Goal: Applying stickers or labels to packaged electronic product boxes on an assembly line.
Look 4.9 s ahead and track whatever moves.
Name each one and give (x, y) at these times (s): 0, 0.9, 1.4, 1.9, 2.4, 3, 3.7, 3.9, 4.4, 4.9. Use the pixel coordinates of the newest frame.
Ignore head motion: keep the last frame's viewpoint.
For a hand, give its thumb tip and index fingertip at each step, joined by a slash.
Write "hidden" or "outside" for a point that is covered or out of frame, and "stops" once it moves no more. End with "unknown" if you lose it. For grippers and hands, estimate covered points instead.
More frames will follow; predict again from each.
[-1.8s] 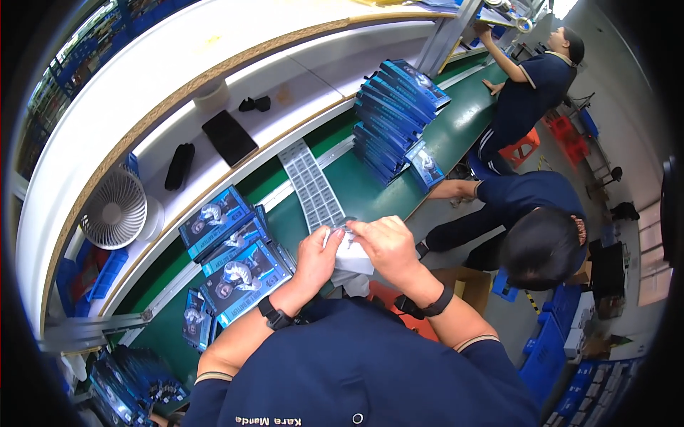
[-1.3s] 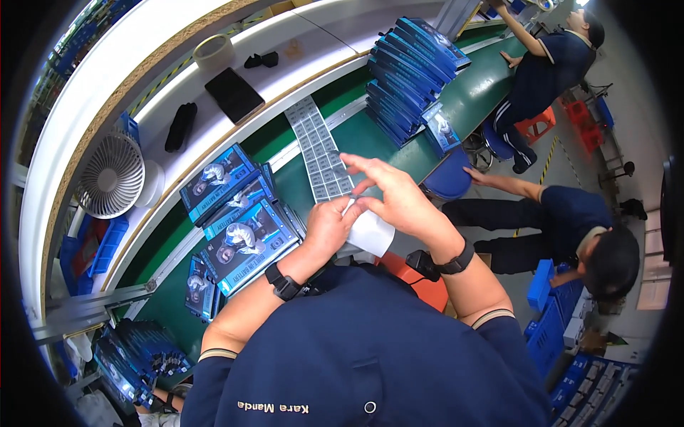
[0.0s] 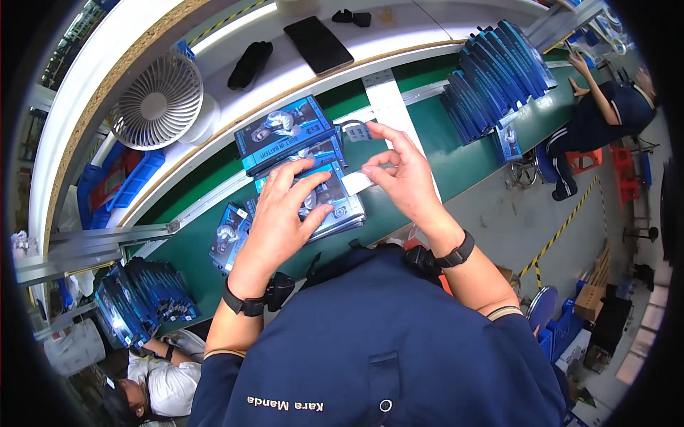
blue battery box: (310, 197) (314, 199) (317, 203) (280, 210) (231, 230) (219, 245) (219, 245) (219, 245) (219, 245) hidden
blue battery box: hidden hidden hidden hidden (305, 210) (312, 207) (311, 208) (312, 212) (315, 219) (219, 237)
small barcode sticker: (357, 181) (362, 185) (354, 190) (309, 192) (269, 205) (228, 220) (228, 220) (228, 220) (228, 220) hidden
small barcode sticker: (357, 132) (370, 126) (328, 140) (307, 137) (358, 179) (353, 189) (353, 188) (355, 191) (341, 201) hidden
small barcode sticker: hidden hidden (358, 111) (342, 100) (371, 115) hidden hidden hidden (297, 153) (365, 173)
left hand: (324, 210)/(325, 177) (337, 238)/(353, 204) (347, 244)/(358, 210) (317, 241)/(298, 203) (246, 242)/(229, 214) (316, 219)/(314, 191) (338, 237)/(350, 204) (338, 241)/(350, 209) (352, 253)/(345, 220) (238, 237)/(219, 212)
right hand: (367, 172)/(369, 126) (368, 164)/(382, 122) (360, 172)/(372, 115) (334, 194)/(363, 112) (366, 173)/(383, 124) (364, 185)/(377, 143) (368, 184)/(377, 146) (363, 176)/(376, 136) (332, 193)/(322, 153) (375, 179)/(377, 165)

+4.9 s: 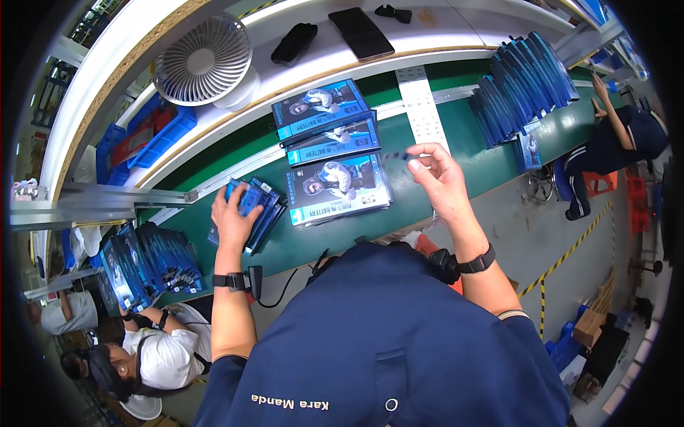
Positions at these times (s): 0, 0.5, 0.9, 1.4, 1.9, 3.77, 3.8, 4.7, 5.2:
blue battery box: (338, 188) (338, 188) (339, 185) (338, 186) (339, 187) (338, 197) (339, 197) (320, 174) (298, 189)
small barcode sticker: (398, 157) (393, 178) (386, 178) (386, 179) (384, 179) (385, 186) (385, 186) (342, 160) (306, 178)
left hand: (258, 212)/(242, 185) (286, 185)/(282, 160) (359, 204)/(365, 173) (368, 211)/(374, 177) (368, 209)/(374, 176) (366, 230)/(378, 198) (366, 229)/(378, 197) (341, 212)/(339, 171) (335, 224)/(303, 189)
right hand: (407, 164)/(410, 151) (401, 170)/(406, 172) (395, 168)/(399, 169) (394, 170)/(397, 170) (392, 173)/(395, 173) (384, 182)/(385, 188) (384, 182)/(386, 188) (345, 144)/(339, 122) (298, 172)/(281, 144)

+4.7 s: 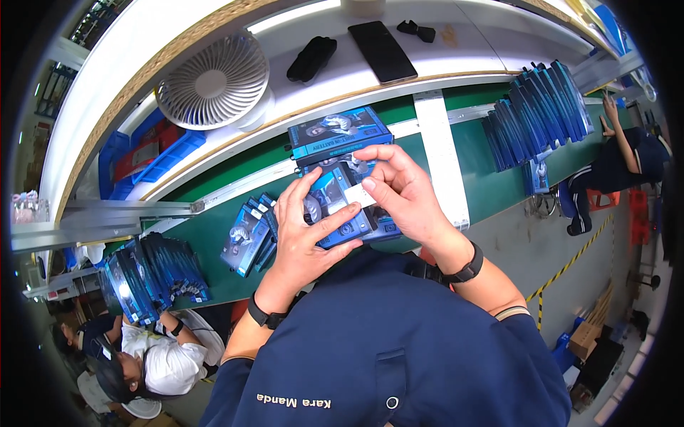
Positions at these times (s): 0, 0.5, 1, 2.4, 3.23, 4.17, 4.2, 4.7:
blue battery box: (335, 205) (305, 231) (246, 243) (197, 261) hidden hidden hidden (194, 263)
tall stack of blue battery boxes: (550, 107) (550, 107) (550, 107) (550, 107) (550, 107) (551, 99) (551, 97) (448, 133)
small barcode sticker: (359, 195) (323, 216) hidden hidden hidden hidden hidden hidden
left hand: (355, 243)/(355, 207) (350, 259)/(323, 232) (279, 265)/(251, 228) (229, 307)/(236, 302) (489, 111)/(482, 112) (538, 74)/(521, 60) (537, 75)/(518, 58) (408, 162)/(364, 126)
right hand: (364, 180)/(357, 155) (316, 211)/(297, 176) (274, 243)/(266, 206) (216, 275)/(232, 262) (544, 180)/(531, 173) (573, 130)/(558, 115) (574, 133)/(558, 116) (535, 166)/(495, 109)

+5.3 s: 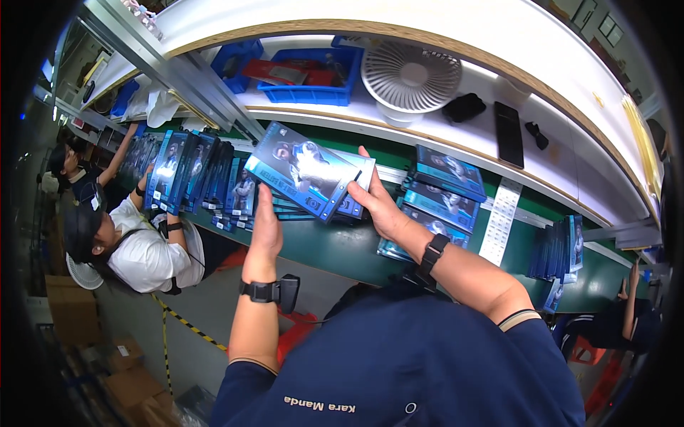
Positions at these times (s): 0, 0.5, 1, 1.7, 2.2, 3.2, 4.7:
tall stack of blue battery boxes: (310, 176) (328, 172) (329, 166) (338, 172) stops
stack of blue battery boxes: (558, 248) (558, 248) (558, 248) (558, 248) (558, 248) (543, 246) (410, 307)
small bundle of blue battery boxes: (552, 295) (552, 295) (552, 293) (553, 290) (570, 284) hidden hidden
blue battery box: hidden hidden hidden (573, 241) (573, 241) (542, 228) (408, 303)
left hand: (259, 186)/(275, 173) (299, 181)/(301, 175) (309, 157)/(298, 141) (400, 198)/(391, 159) (513, 257)/(532, 237) (538, 213)/(537, 217) (385, 289)/(392, 286)
right hand: (347, 183)/(362, 150) (353, 181)/(378, 163) (341, 185)/(362, 146) (534, 299)/(559, 303) (555, 296)/(567, 293) (553, 276)/(536, 273) (464, 275)/(446, 268)

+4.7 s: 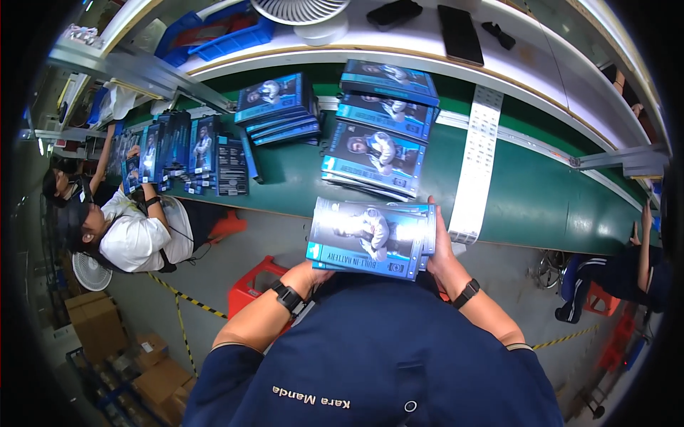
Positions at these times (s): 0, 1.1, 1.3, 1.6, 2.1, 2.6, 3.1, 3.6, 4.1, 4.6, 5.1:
long strip of barcode labels: (477, 165) (477, 165) (477, 165) (477, 165) (477, 165) (477, 165) (479, 170) (475, 196) (507, 203) (521, 198) (529, 173)
stack of blue battery boxes: (374, 243) (361, 199) stops
bunch of dark blue battery boxes: (237, 162) (237, 153) (236, 154) (246, 148) (208, 144) (207, 140) (204, 150) stops
blue battery box: (368, 237) (354, 193) stops
left hand: (354, 228)/(364, 224) (255, 172)/(245, 160) (228, 172)/(209, 167) (249, 160)/(232, 172) (206, 167)/(190, 163) (222, 159)/(206, 135) (221, 144)/(210, 122) (340, 210)/(357, 192) (444, 233)/(455, 217) (480, 231)/(477, 227) (491, 201)/(484, 200)
right hand: (440, 204)/(423, 199) (486, 224)/(476, 217) (484, 232)/(475, 225) (473, 234)/(465, 228) (469, 247)/(463, 242) (460, 248)/(456, 245) (467, 242)/(478, 239) (465, 233)/(475, 216) (481, 265)/(510, 216) (499, 241)/(503, 238) (533, 231)/(539, 230)

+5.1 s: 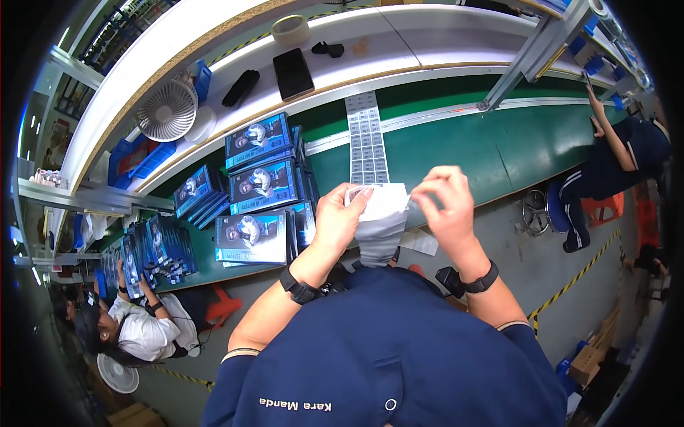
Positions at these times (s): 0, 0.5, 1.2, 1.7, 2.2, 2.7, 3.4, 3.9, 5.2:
long strip of barcode labels: (369, 149) (343, 161) (307, 195) (290, 197) stops
blue battery box: (252, 237) (252, 237) (252, 237) (255, 237) (256, 236) (256, 237) (259, 253) (219, 238) (219, 238)
small barcode sticker: hidden hidden (414, 247) (304, 237) (295, 228) (295, 228) (268, 256) hidden hidden
small barcode sticker: hidden hidden (464, 187) (316, 191) (301, 187) (314, 184) (262, 193) (300, 231) (288, 235)
small barcode sticker: hidden hidden hidden hidden hidden hidden (281, 168) (311, 184) (286, 183)
left hand: (369, 191)/(368, 193) (376, 202)/(370, 205) (367, 298)/(380, 236) (282, 258)/(278, 214) (285, 260)/(277, 218) (282, 264)/(285, 238) (269, 284)/(258, 246) (280, 260)/(281, 224) (284, 277)/(282, 241)
right hand: (418, 194)/(419, 189) (383, 211)/(372, 182) (436, 239)/(473, 213) (313, 229)/(329, 189) (303, 220)/(308, 184) (308, 216)/(316, 181) (263, 240)/(297, 181) (308, 225)/(323, 192) (292, 224)/(299, 194)

